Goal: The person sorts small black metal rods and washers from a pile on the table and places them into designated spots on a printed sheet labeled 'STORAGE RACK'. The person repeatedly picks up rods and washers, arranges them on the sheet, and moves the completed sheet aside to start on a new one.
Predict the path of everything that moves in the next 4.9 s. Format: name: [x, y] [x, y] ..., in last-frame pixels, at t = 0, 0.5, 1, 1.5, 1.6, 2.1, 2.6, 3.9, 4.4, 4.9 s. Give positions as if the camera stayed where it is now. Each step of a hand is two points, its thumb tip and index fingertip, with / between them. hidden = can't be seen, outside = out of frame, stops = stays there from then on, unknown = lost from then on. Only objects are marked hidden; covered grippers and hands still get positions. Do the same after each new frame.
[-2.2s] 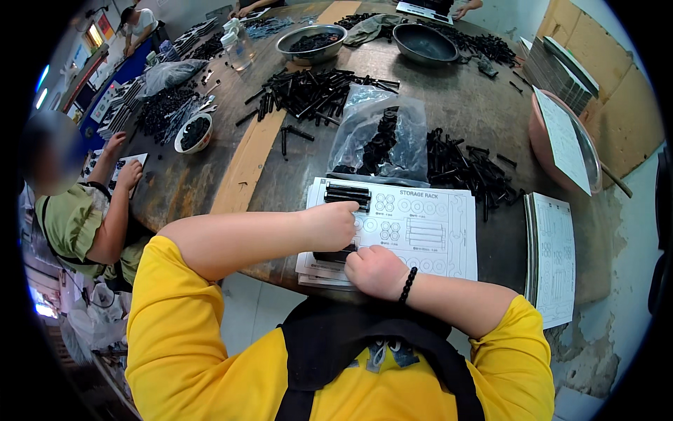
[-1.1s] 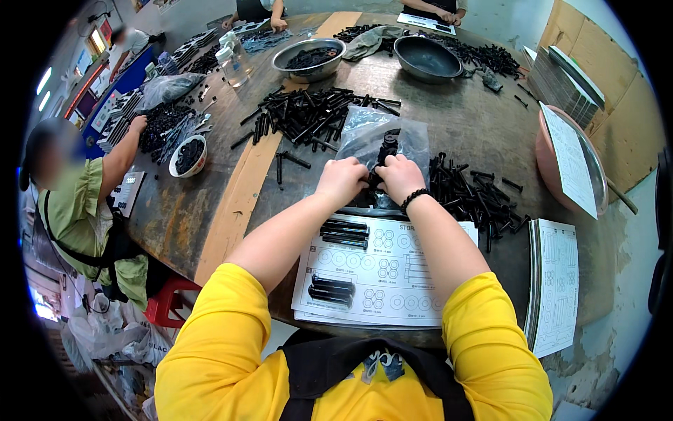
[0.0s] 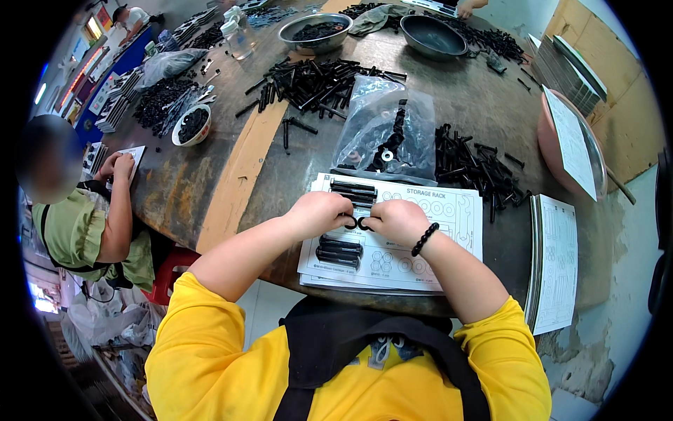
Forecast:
black washer: hidden hidden hidden hidden hidden hidden [430, 154] [431, 204] [436, 208] [436, 208]
left hand: [349, 224]/[345, 216] [328, 226]/[346, 221] [315, 225]/[333, 222] [317, 214]/[331, 209] [327, 198]/[338, 191] [361, 140]/[354, 136] [380, 144]/[378, 141] [391, 146]/[382, 145] [416, 201]/[411, 197] [390, 209]/[404, 204]
right hand: [365, 222]/[376, 224] [380, 235]/[371, 228] [393, 235]/[387, 230] [398, 221]/[391, 214] [405, 197]/[401, 187] [395, 149]/[398, 147] [431, 154]/[428, 154] [451, 208]/[444, 201] [446, 215]/[439, 209] [453, 216]/[447, 212]

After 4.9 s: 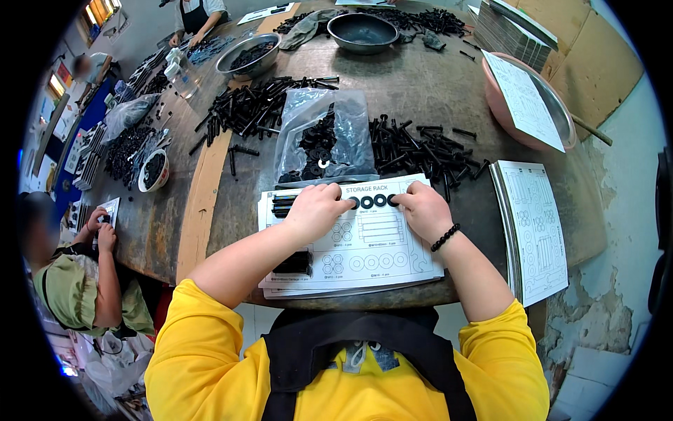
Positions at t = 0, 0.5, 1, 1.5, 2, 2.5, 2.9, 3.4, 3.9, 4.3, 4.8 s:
printed STORAGE RACK sheet: [349, 234] [349, 234] [349, 234] [349, 234] [349, 234] [349, 234] [349, 234] [349, 234] [349, 234] [345, 232] [264, 257]
bunch of black bolts: [285, 206] [285, 206] [285, 206] [285, 206] [285, 206] [285, 206] [285, 206] [285, 206] [296, 205] [291, 207] [213, 231]
bunch of black bolts: [293, 262] [293, 262] [293, 262] [293, 262] [293, 262] [293, 262] [293, 262] [293, 262] [292, 262] [290, 262] [213, 281]
black washer: [280, 232] [280, 232] [280, 232] [280, 232] [280, 232] [280, 232] [280, 232] [280, 232] [281, 231] [279, 233] [205, 255]
black washer: [293, 231] [293, 231] [293, 231] [293, 231] [293, 231] [293, 231] [293, 231] [293, 231] [294, 231] [292, 232] [214, 254]
black washer: [306, 230] [306, 230] [306, 230] [306, 230] [306, 230] [306, 230] [306, 230] [306, 230] [307, 230] [306, 231] [224, 253]
black washer: [320, 230] [320, 230] [320, 230] [320, 230] [320, 230] [320, 230] [320, 230] [320, 230] [321, 230] [320, 231] [235, 253]
black washer: [353, 203] [353, 203] [353, 203] [353, 203] [353, 203] [353, 203] [353, 203] [353, 203] [354, 203] [353, 205] [262, 227]
black washer: [367, 202] [367, 202] [367, 202] [367, 202] [367, 202] [367, 202] [367, 202] [367, 202] [368, 202] [366, 203] [275, 225]
black washer: [380, 201] [380, 201] [380, 201] [380, 201] [380, 201] [380, 201] [380, 201] [380, 201] [381, 201] [379, 202] [287, 222]
black washer: [393, 200] [393, 200] [393, 200] [393, 200] [393, 200] [393, 200] [393, 200] [393, 200] [394, 201] [392, 202] [300, 222]
black washer: hidden hidden hidden hidden hidden hidden hidden [357, 262] [360, 264] [363, 264] [268, 284]
black washer: hidden hidden hidden [296, 140] [314, 192] [370, 261] [371, 260] [372, 260] [373, 262] [374, 262] [281, 282]
black washer: hidden hidden hidden hidden [360, 190] [385, 260] [387, 259] [387, 259] [389, 260] [388, 261] [297, 281]
black washer: hidden hidden hidden hidden hidden hidden [400, 255] [401, 257] [402, 259] [401, 260] [304, 281]
left hand: [337, 211]/[351, 203] [319, 185]/[331, 175] [317, 159]/[315, 153] [297, 144]/[293, 142] [313, 196]/[309, 191] [369, 264]/[362, 256] [353, 272]/[368, 262] [341, 274]/[355, 266] [264, 266]/[257, 252] [265, 272]/[261, 263] [192, 286]/[198, 281]
right hand: [403, 204]/[396, 202] [399, 189]/[393, 185] [327, 162]/[332, 156] [328, 137]/[327, 140] [366, 186]/[368, 183] [396, 257]/[397, 247] [400, 267]/[392, 261] [413, 266]/[405, 260] [441, 235]/[437, 222] [436, 236]/[428, 221] [351, 270]/[341, 252]

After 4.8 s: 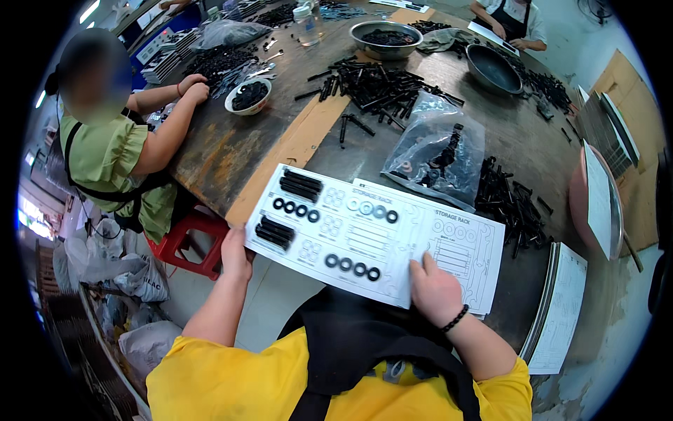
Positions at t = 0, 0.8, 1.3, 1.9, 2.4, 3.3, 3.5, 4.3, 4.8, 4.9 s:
printed STORAGE RACK sheet: [334, 232] [259, 207] [240, 193] [238, 187] stops
bunch of black bolts: [301, 184] [234, 164] [221, 154] stops
bunch of black bolts: [274, 233] [209, 199] [198, 186] stops
black washer: [279, 203] [217, 178] [207, 165] stops
black washer: [289, 207] [223, 181] [212, 168] stops
black washer: [301, 210] [229, 185] [217, 172] stops
black washer: [313, 216] [235, 189] [222, 176] stops
black washer: [353, 204] [265, 180] [247, 170] stops
black washer: [366, 208] [273, 184] [254, 174] stops
black washer: [380, 212] [282, 188] [262, 178] stops
black washer: [392, 217] [292, 192] [269, 182] stops
black washer: [331, 260] [238, 224] [223, 208] stops
black washer: [345, 264] [247, 228] [228, 213] stops
black washer: [360, 269] [255, 234] [236, 218] stops
black washer: [373, 274] [265, 239] [243, 225] hidden hidden [244, 219] stops
bunch of black bolts: hidden hidden hidden hidden hidden [399, 181] [386, 187] [379, 203] [387, 207] [386, 207]
left hand: [240, 225]/[248, 222] [211, 215]/[221, 202] [183, 195]/[178, 194] [345, 128]/[356, 123] [385, 110]/[376, 104] [400, 194]/[405, 178] [375, 197]/[386, 183] [369, 212]/[378, 191] [373, 217]/[383, 194] [374, 217]/[384, 194]
right hand: [417, 281]/[415, 261] [356, 255]/[344, 234] [437, 242]/[430, 233] [440, 245]/[435, 238] [438, 247]/[433, 240] [436, 208]/[425, 201] [432, 215]/[423, 209] [393, 206]/[393, 197] [426, 195]/[416, 182] [436, 196]/[417, 180]

